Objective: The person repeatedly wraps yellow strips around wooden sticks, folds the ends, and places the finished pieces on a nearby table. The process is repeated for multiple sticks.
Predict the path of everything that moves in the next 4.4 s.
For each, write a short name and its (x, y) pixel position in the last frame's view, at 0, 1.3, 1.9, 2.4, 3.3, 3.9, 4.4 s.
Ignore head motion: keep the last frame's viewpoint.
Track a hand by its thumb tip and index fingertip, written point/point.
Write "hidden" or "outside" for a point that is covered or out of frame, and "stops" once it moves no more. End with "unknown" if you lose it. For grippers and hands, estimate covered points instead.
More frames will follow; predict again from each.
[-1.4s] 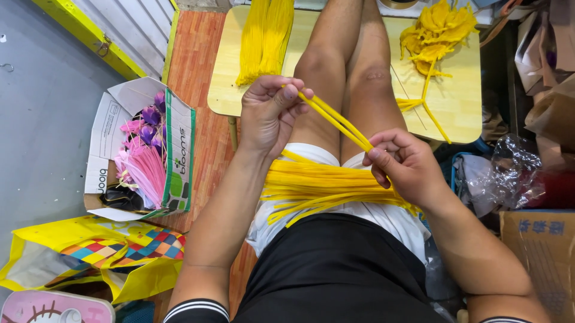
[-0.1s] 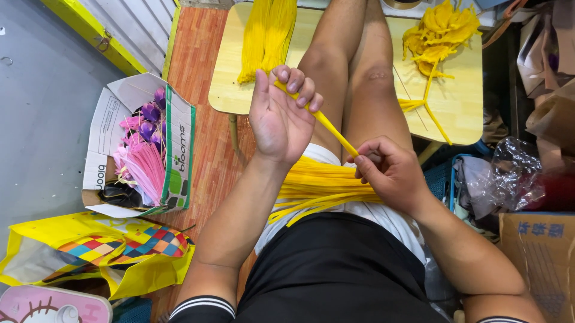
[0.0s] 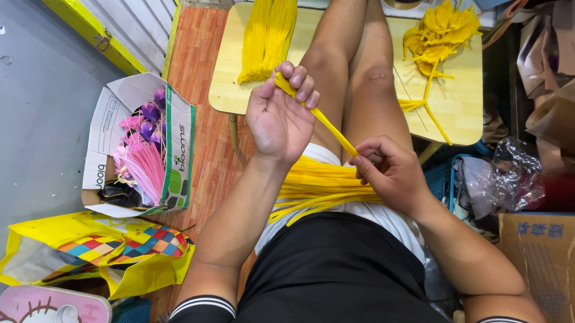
pair of yellow pipe cleaners: (334, 131) (349, 121) (342, 124) (337, 123) (344, 134) (368, 121) (370, 120)
left hand: (271, 75)/(285, 75) (344, 91)/(367, 83) (336, 92)/(353, 91) (326, 69)/(332, 82) (344, 83)/(347, 92) (370, 109)/(384, 114) (367, 114)/(386, 121)
right hand: (356, 159)/(357, 151) (353, 144)/(347, 157) (347, 148)/(341, 160) (355, 153)/(345, 135) (367, 153)/(353, 146) (359, 144)/(354, 146) (362, 132)/(364, 153)

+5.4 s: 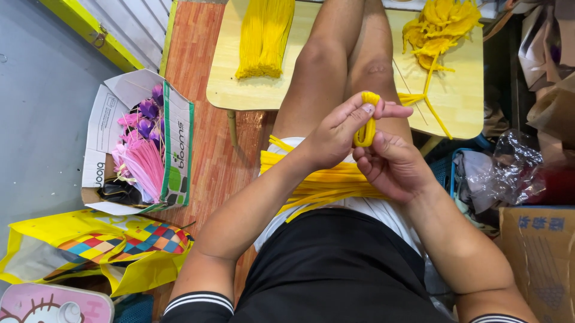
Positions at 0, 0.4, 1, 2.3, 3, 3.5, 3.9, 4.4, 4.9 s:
pair of yellow pipe cleaners: (367, 121) (369, 118) (365, 116) (339, 102) (346, 95) (347, 97) (355, 105) (355, 113) (343, 122)
single yellow pipe cleaner: hidden hidden hidden hidden (373, 139) (386, 136) (400, 135) (397, 139) (402, 154)
left hand: (369, 105)/(378, 119) (364, 105)/(374, 117) (363, 111)/(372, 119) (331, 103)/(349, 111) (342, 103)/(364, 102) (336, 101)/(363, 92) (342, 107)/(367, 98) (351, 113)/(368, 98) (360, 124)/(368, 108)
right hand: (377, 135)/(361, 133) (373, 136)/(359, 139) (363, 137)/(360, 138) (336, 190)/(334, 186) (357, 133)/(356, 105) (373, 110)/(366, 120) (378, 112)/(369, 118) (375, 117)/(366, 126) (369, 128)/(366, 133)

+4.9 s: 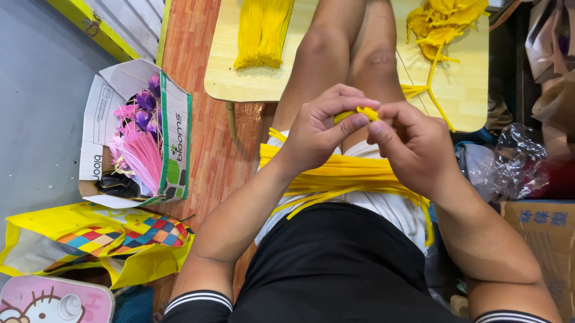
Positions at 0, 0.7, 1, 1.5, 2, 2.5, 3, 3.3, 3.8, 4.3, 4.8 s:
pair of yellow pipe cleaners: (349, 115) (262, 72) hidden hidden hidden (353, 121) (354, 123) (360, 128) hidden hidden hidden
single yellow pipe cleaner: (409, 148) (337, 101) (337, 107) (323, 106) (315, 112) (375, 165) (378, 172) (395, 103) (418, 109) (415, 116) (407, 109)
left hand: (366, 116)/(375, 100) (257, 54)/(269, 54) (283, 56)/(294, 58) (273, 51)/(285, 54) (276, 51)/(286, 54) (370, 121)/(359, 129) (373, 122)/(363, 129) (383, 123)/(387, 127) (388, 132)/(382, 139) (387, 141)/(391, 147) (374, 130)/(380, 138)
right hand: (375, 121)/(371, 126) (446, 119)/(450, 116) (418, 128)/(394, 111) (384, 167)/(349, 172) (378, 185)/(371, 174) (366, 102)/(373, 90) (376, 94)/(374, 93) (478, 53)/(465, 55) (526, 33)/(494, 38) (507, 35)/(496, 45) (505, 33)/(489, 44)

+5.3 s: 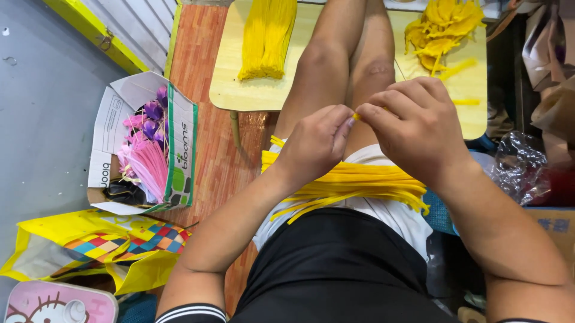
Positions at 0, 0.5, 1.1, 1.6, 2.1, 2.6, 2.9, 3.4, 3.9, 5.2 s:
single yellow pipe cleaner: (359, 116) (386, 112) (414, 181) (370, 134) (396, 162) (372, 126) (374, 125) (458, 63) (441, 85) (441, 85)
left hand: (350, 120)/(348, 129) (354, 118)/(359, 108) (366, 152)/(360, 152) (363, 142)/(343, 145) (364, 151)/(362, 166) (352, 131)/(358, 127) (365, 133)/(367, 149) (366, 129)/(362, 102) (338, 130)/(340, 121) (332, 179)/(336, 174)
right hand: (373, 101)/(363, 114) (364, 111)/(357, 132) (378, 156)/(375, 156) (409, 123)/(415, 116) (372, 145)/(369, 157) (372, 128)/(371, 130) (373, 130)/(378, 133) (458, 70)/(458, 70) (456, 92)/(465, 89) (352, 198)/(352, 195)

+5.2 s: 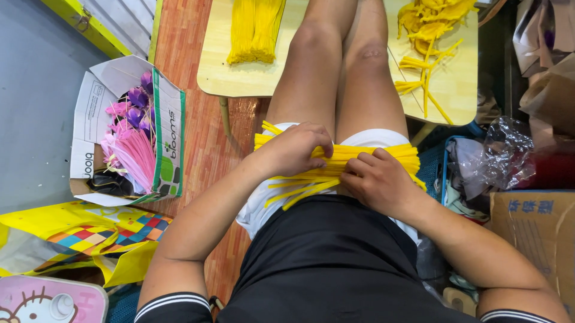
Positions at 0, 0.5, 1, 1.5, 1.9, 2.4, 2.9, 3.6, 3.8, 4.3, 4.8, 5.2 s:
pair of yellow pipe cleaners: (343, 161) (368, 123) (358, 118) (351, 121) (336, 113) (335, 109) (334, 114) (343, 111) (349, 111) (338, 67) (323, 56) (323, 71)
left hand: (324, 163)/(327, 158) (344, 152)/(352, 122) (356, 97)/(359, 87) (327, 51)/(342, 65) (259, 14)/(286, 48) (257, 12)/(271, 39) (273, 20)/(278, 40) (311, 32)/(311, 44) (337, 41)/(347, 51) (337, 19)/(359, 13) (305, 21)/(309, 25) (303, 28)/(301, 33)
right hand: (343, 183)/(343, 179) (371, 146)/(365, 147) (358, 131)/(355, 130) (354, 129)/(351, 136) (357, 141)/(345, 142) (367, 145)/(355, 145) (377, 164)/(366, 167) (408, 147)/(395, 147) (402, 65)/(385, 68) (343, 20)/(340, 50) (341, 63)/(337, 77) (338, 93)/(330, 96)

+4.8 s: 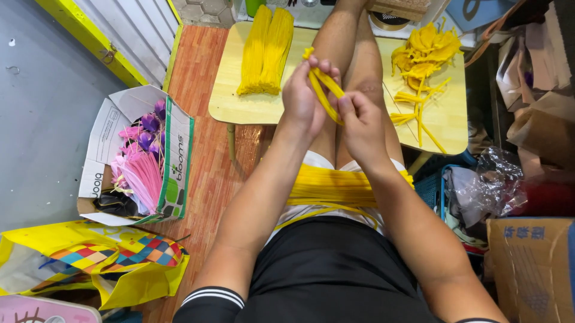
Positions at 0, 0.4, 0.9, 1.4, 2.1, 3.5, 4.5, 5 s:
pair of yellow pipe cleaners: (325, 90) (325, 103) (331, 100) (329, 103) (344, 134) (346, 125) (341, 122) (341, 128)
left hand: (310, 60)/(313, 64) (309, 67)/(307, 71) (312, 57)/(323, 62) (311, 55)/(316, 59) (336, 58)/(339, 83) (350, 80)/(355, 102) (343, 74)/(344, 97) (350, 89)/(346, 109)
right hand: (342, 96)/(338, 108) (339, 122)/(331, 124) (343, 125)/(332, 122) (338, 136)/(339, 130) (357, 136)/(343, 138) (346, 126)/(345, 126) (339, 130)/(338, 140) (341, 134)/(348, 151)

